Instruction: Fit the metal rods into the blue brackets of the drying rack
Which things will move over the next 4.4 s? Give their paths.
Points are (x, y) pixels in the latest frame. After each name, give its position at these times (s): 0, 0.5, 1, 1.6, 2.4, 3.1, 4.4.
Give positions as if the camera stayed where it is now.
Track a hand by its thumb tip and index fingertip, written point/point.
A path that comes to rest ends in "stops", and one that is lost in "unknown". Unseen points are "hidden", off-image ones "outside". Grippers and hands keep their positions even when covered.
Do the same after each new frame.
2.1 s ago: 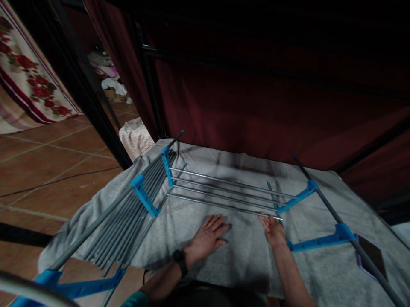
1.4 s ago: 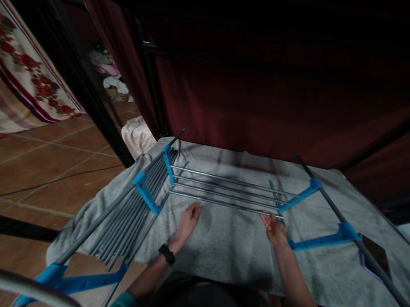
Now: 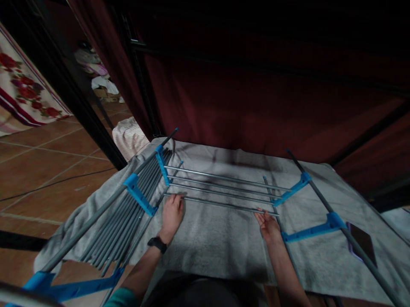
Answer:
gray metal rod: (221, 204) (220, 201) (219, 201) (221, 204) (218, 208) (218, 202) (202, 186)
left hand: (181, 203)/(185, 199) (171, 198)/(173, 195) (173, 193)/(170, 190) (176, 198)/(170, 200) (183, 198)/(179, 198) (195, 188)/(190, 189) (198, 179)/(191, 176)

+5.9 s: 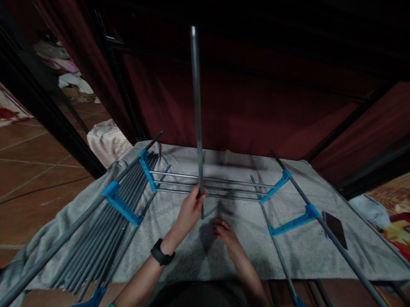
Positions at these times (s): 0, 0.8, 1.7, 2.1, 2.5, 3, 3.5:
gray metal rod: (200, 160) (202, 199) (205, 206) (206, 204) (211, 206) stops
left hand: (204, 196)/(206, 188) (181, 206)/(194, 198) (177, 208)/(186, 204) (166, 207)/(169, 204) (159, 205)/(159, 200) (162, 200)/(154, 199) (165, 200)/(157, 204)
right hand: (215, 225)/(215, 223) (235, 216)/(235, 213) (251, 201)/(254, 206) (252, 201)/(256, 208) (253, 206)/(256, 209) stops

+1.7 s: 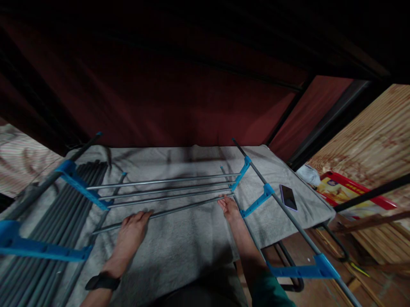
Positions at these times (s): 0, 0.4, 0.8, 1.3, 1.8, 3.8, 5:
gray metal rod: (175, 210) (176, 208) (182, 208) (182, 208) (183, 208) (179, 207) (183, 211)
left hand: (140, 223)/(153, 213) (125, 225)/(130, 220) (114, 226)/(112, 220) (118, 219)/(106, 220) (122, 218)/(110, 225) (121, 222)/(117, 220) (127, 218)/(121, 220)
right hand: (221, 193)/(225, 197) (223, 192)/(227, 198) (224, 197)/(228, 199) (226, 198)/(228, 199) (225, 197)/(227, 199) (222, 193)/(227, 196) (227, 200)/(228, 201)

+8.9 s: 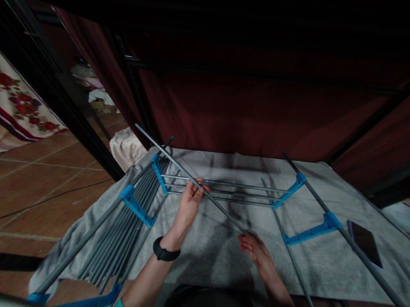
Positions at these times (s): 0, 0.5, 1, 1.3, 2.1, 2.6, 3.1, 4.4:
gray metal rod: (201, 189) (205, 167) (221, 192) (209, 204) (213, 208) (218, 208) (222, 210) (222, 210)
left hand: (206, 187)/(202, 182) (214, 194)/(213, 189) (203, 201)/(209, 198) (194, 209)/(203, 205) (191, 209)/(197, 206) (171, 206)/(175, 203) (173, 203)/(167, 200) (178, 200)/(169, 206)
right hand: (246, 234)/(244, 235) (228, 234)/(228, 232) (243, 226)/(242, 224) (252, 218)/(251, 214) (264, 209)/(266, 212) (267, 208)/(270, 215) (267, 212)/(270, 216) (264, 213)/(270, 220)

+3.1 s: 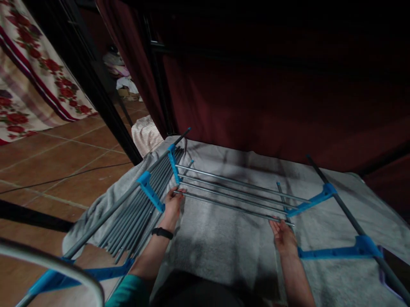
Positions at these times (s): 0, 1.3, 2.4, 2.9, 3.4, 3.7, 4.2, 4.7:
right hand: (279, 218)/(281, 223) (275, 218)/(281, 227) (275, 215)/(281, 225) (276, 211)/(279, 219) (273, 211)/(278, 217) (273, 211)/(278, 218) (275, 214)/(280, 220) (274, 217)/(279, 222)

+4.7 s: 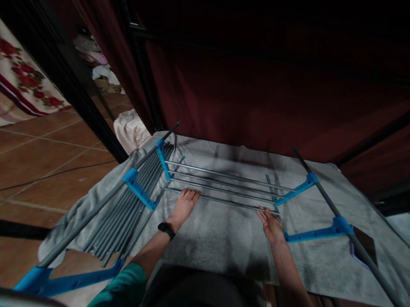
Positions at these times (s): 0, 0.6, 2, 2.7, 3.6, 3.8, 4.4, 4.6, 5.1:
gray metal rod: (220, 200) (222, 200) (222, 200) (219, 198) (216, 197) (217, 197) (219, 200) (218, 202) (216, 192)
left hand: (192, 200)/(200, 195) (190, 197)/(195, 193) (171, 189)/(170, 183) unknown
right hand: (263, 207)/(268, 211) (264, 209)/(269, 212) (265, 208)/(268, 212) (267, 207)/(268, 210) (265, 201)/(269, 208) (264, 201)/(269, 208) (266, 211)/(270, 217) (266, 218)/(272, 221) (265, 228)/(267, 227)

